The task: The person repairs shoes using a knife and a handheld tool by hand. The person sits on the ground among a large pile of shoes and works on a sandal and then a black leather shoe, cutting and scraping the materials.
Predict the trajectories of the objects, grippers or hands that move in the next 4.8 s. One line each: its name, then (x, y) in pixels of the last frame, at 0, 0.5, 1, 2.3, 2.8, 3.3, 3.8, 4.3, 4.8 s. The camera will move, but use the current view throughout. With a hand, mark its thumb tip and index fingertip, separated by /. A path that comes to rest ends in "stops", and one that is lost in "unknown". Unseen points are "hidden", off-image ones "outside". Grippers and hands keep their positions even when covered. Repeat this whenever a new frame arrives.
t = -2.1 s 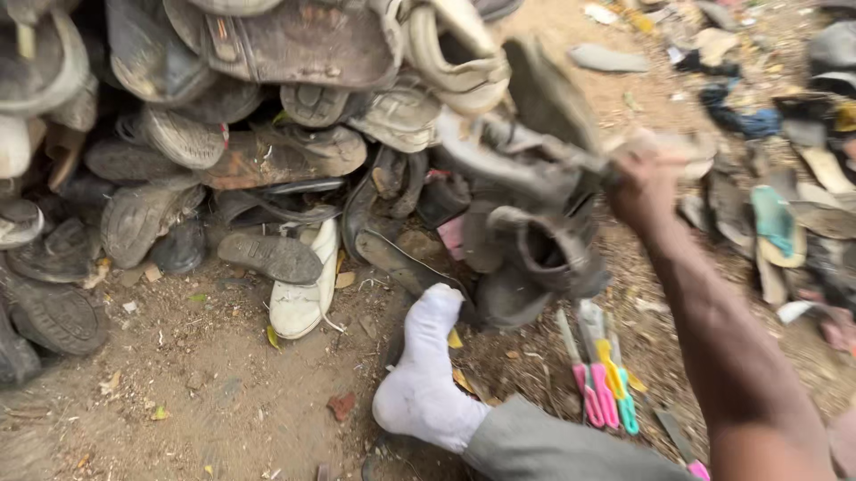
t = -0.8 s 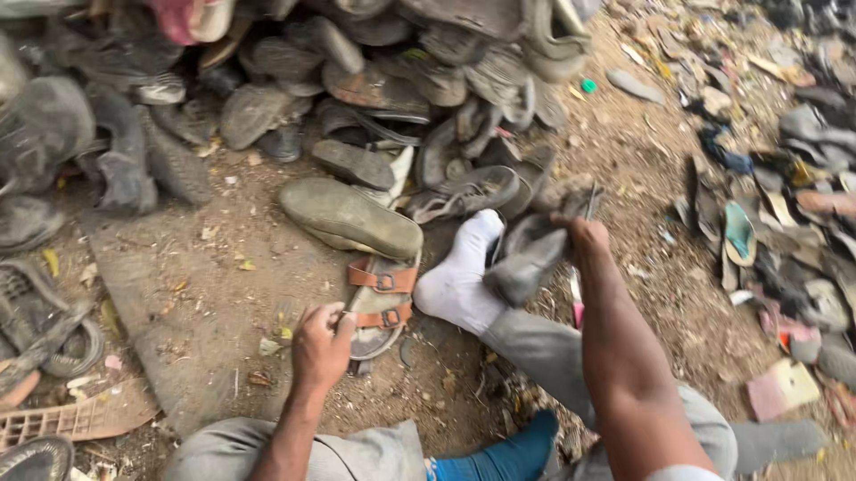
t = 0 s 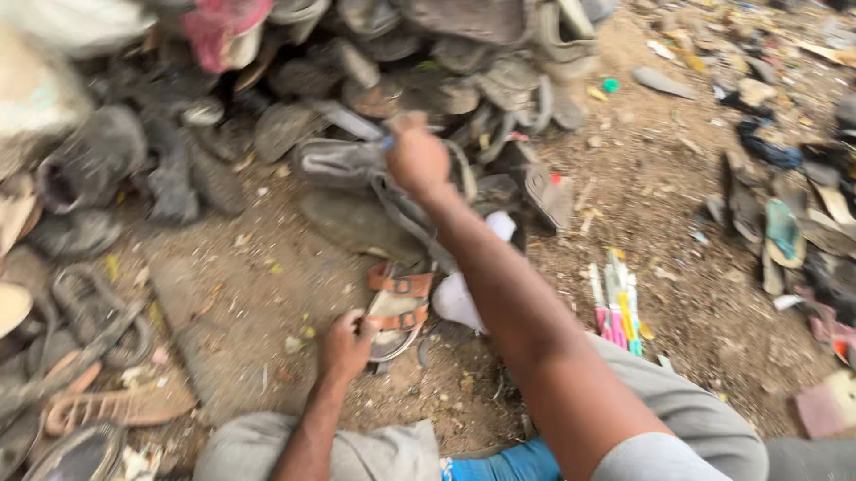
blue-handled knife: (361, 128) (475, 350) (467, 361) (421, 330) (419, 350) (412, 375) (416, 344) (408, 337) (400, 330)
orange-strapped sandal with pale sole: (399, 310) (403, 310) (367, 344) (366, 349) (374, 350) (378, 355) (376, 359) (381, 346) (378, 344)
black leather lace-up shoe: (408, 214) (356, 211) stops
left hand: (378, 321)/(365, 312) (392, 351)/(383, 319) (406, 335)/(395, 315) (406, 335)/(395, 333) (399, 334)/(391, 340) (358, 315)/(360, 322) (358, 323)/(351, 320) (368, 296)/(363, 308) (357, 293)/(351, 304)
right hand: (394, 153)/(394, 135) (468, 360)/(464, 358) (472, 378)/(458, 374) (434, 346)/(431, 336) (433, 359)/(423, 359) (424, 391)/(419, 386) (422, 350)/(413, 326) (406, 303)/(406, 310) (403, 335)/(395, 328)

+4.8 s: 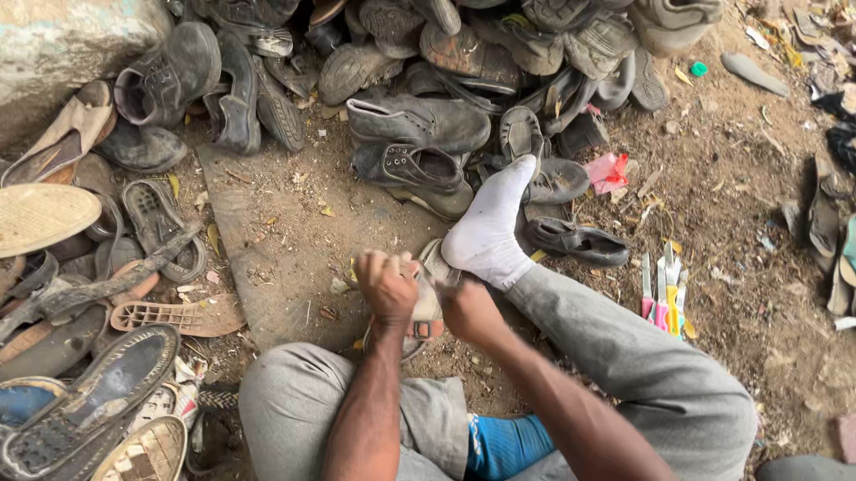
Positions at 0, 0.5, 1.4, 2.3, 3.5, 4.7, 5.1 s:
blue-handled knife: (442, 289) (435, 282) (411, 343) (440, 299) (397, 300) (469, 332) (499, 309)
orange sandal strap: hidden hidden (317, 266) (348, 250) (348, 250) (290, 222) hidden
left hand: (403, 248)/(396, 258) (411, 268)/(403, 275) (329, 260)/(335, 267) (442, 322)/(433, 323) (331, 274)/(339, 300) (347, 213)/(334, 220) (476, 239)/(438, 188)
right hand: (444, 294)/(435, 287) (435, 286)/(432, 282) (426, 343)/(414, 325) (457, 317)/(455, 312) (402, 309)/(393, 302) (480, 356)/(475, 332) (505, 333)/(499, 310)

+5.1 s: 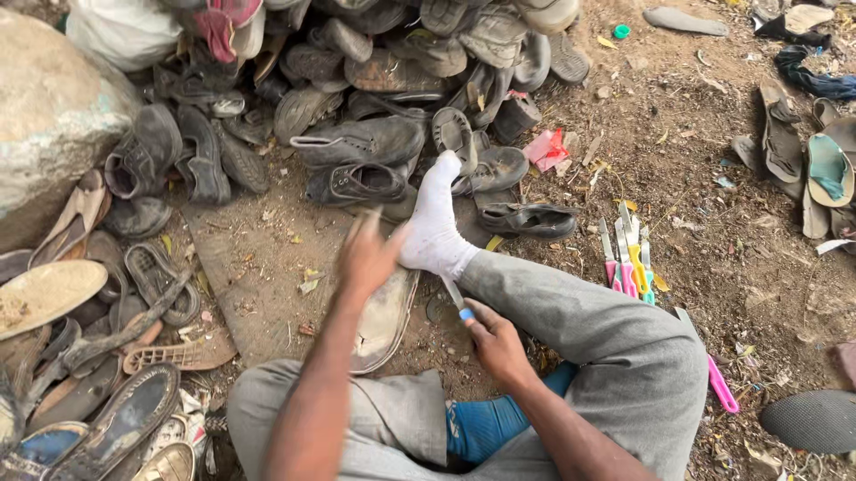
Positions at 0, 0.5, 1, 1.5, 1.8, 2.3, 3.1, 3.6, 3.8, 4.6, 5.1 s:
blue-handled knife: (459, 302) (471, 293) (430, 301) (430, 303) (437, 304) (429, 309) (398, 309) (395, 318) (391, 308) (433, 346) (435, 338)
orange-strapped sandal with pale sole: (384, 315) (244, 331) hidden hidden hidden hidden hidden hidden hidden hidden hidden
black leather lace-up shoe: (356, 184) (356, 184) (356, 172) (321, 250) (368, 260) (384, 275) (378, 278) (378, 279) (382, 277) (424, 292) (430, 298)
left hand: (417, 241)/(380, 202) (318, 354)/(331, 350) (401, 193)/(382, 183) (349, 288)/(328, 279) (366, 299)/(353, 295) (377, 299)/(372, 298) (375, 296)/(371, 300) (372, 293)/(369, 294) (377, 294)/(373, 295) (426, 304)/(428, 302) (422, 309)/(423, 303)
right hand: (465, 323)/(461, 303) (477, 315)/(472, 293) (439, 320)/(435, 304) (440, 321)/(434, 307) (444, 328)/(438, 311) (439, 337)/(436, 315) (417, 336)/(405, 307) (408, 334)/(405, 316) (397, 316)/(393, 315) (433, 358)/(436, 342) (433, 355)/(438, 343)

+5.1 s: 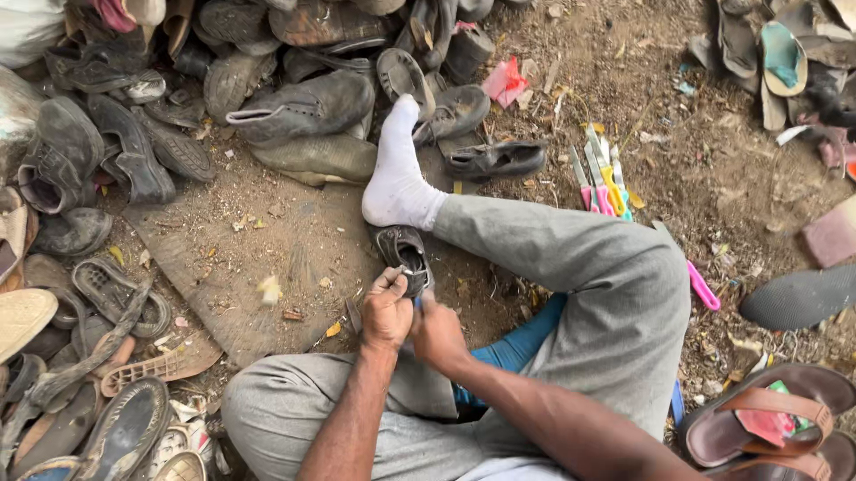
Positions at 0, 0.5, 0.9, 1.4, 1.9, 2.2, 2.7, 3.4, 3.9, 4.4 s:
blue-handled knife: (417, 302) (403, 266) (441, 244) (786, 142) (469, 292) (441, 289) (431, 294) hidden hidden hidden
black leather lace-up shoe: (405, 263) (387, 268) (395, 270) (410, 264) (424, 250) (420, 253) (428, 256) (373, 258) (366, 265) (373, 261)
left hand: (398, 275)/(399, 270) (354, 307)/(360, 305) (366, 311)/(372, 313) (414, 297)/(413, 298) (451, 272)/(440, 269) (444, 270)/(437, 267) (445, 256)/(443, 258) (411, 256)/(404, 256) (389, 240)/(381, 241) (376, 235)/(375, 240)
right hand: (417, 319)/(420, 307) (414, 293)/(414, 276) (432, 268)/(429, 268) (618, 201)/(608, 198) (467, 309)/(461, 320) (436, 292)/(433, 306) (428, 289)/(421, 300) (410, 270)/(419, 273) (398, 275)/(401, 285) (395, 303)/(398, 292)

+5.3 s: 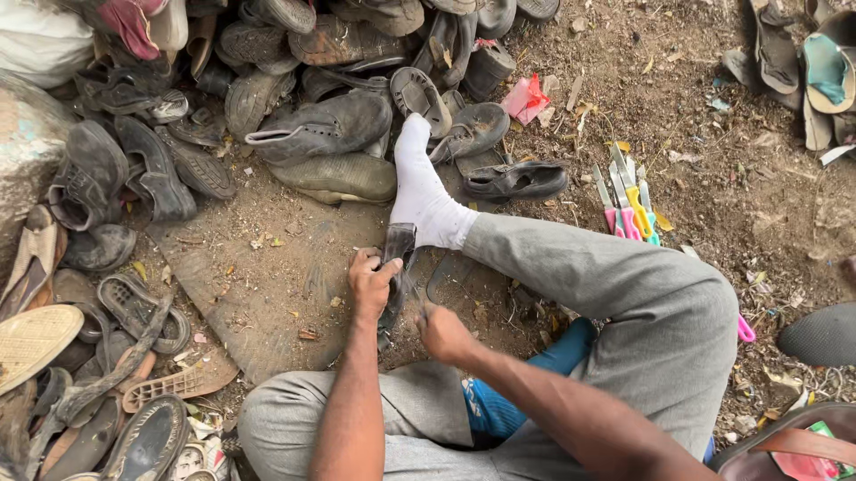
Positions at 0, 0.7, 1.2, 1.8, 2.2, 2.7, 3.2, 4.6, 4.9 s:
blue-handled knife: (421, 305) (417, 278) (412, 290) (417, 374) (410, 347) (419, 356) (426, 339) hidden hidden
black leather lace-up shoe: (395, 278) (386, 271) (386, 274) (378, 279) (381, 273) (387, 289) (402, 291) (402, 304) (401, 315)
left hand: (397, 262)/(389, 263) (381, 262)/(385, 256) (379, 268)/(383, 259) (340, 263)/(357, 256) (397, 274)/(368, 267) (373, 273)/(367, 279) (376, 280)/(378, 286) (396, 288)/(388, 297) (390, 295)/(383, 307)
right hand: (415, 312)/(419, 316) (413, 307)/(420, 313) (415, 311)/(427, 323) (411, 376)/(420, 383) (403, 343)/(404, 356) (407, 356)/(408, 368) (420, 342)/(427, 345) (441, 294)/(426, 275) (440, 309)/(421, 284)

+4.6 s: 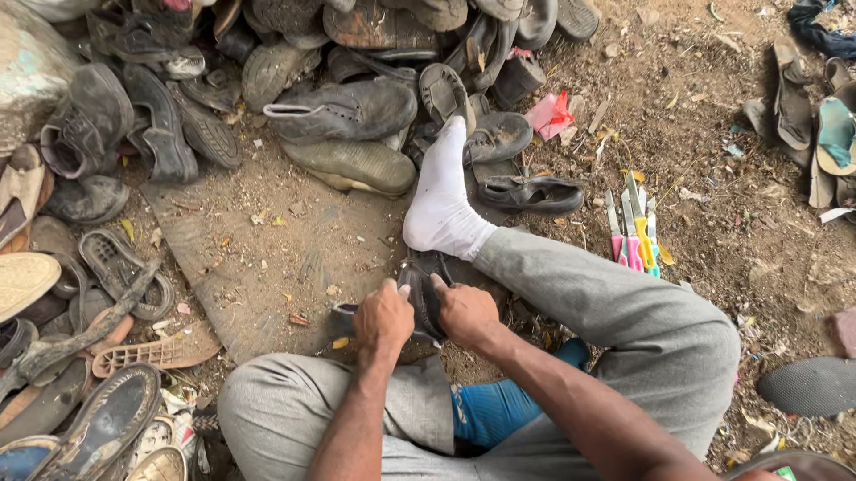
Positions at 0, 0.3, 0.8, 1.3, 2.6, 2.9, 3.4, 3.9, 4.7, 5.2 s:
blue-handled knife: hidden hidden (428, 317) (436, 344) (491, 279) (501, 290) (457, 305) (450, 311) (450, 307) (460, 301)
black leather lace-up shoe: (408, 301) (406, 312) (392, 332) (380, 387) hidden hidden hidden hidden hidden hidden
black shoe sole: hidden hidden (426, 289) (426, 289) (433, 280) (324, 327) hidden hidden hidden hidden
olive-tan slip-on shoe: (349, 166) (349, 166) (349, 166) (349, 166) (349, 166) (349, 166) (343, 156) (275, 180) (336, 265) (291, 239)
left hand: (405, 283)/(394, 291) (398, 290)/(388, 301) (388, 321)/(378, 331) (396, 393)/(389, 395) (424, 286)/(411, 296) (347, 355)/(355, 344) (388, 189)/(404, 153) (228, 188)/(222, 160) (294, 293)/(295, 285) (258, 261)/(263, 264)
right hand: (449, 296)/(434, 274) (446, 310)/(429, 282) (458, 341)/(431, 309) (473, 369)/(443, 335) (505, 300)/(498, 281) (509, 313)/(503, 294) (470, 325)/(464, 305) (466, 332)/(457, 314) (467, 332)/(459, 309) (476, 325)/(471, 304)

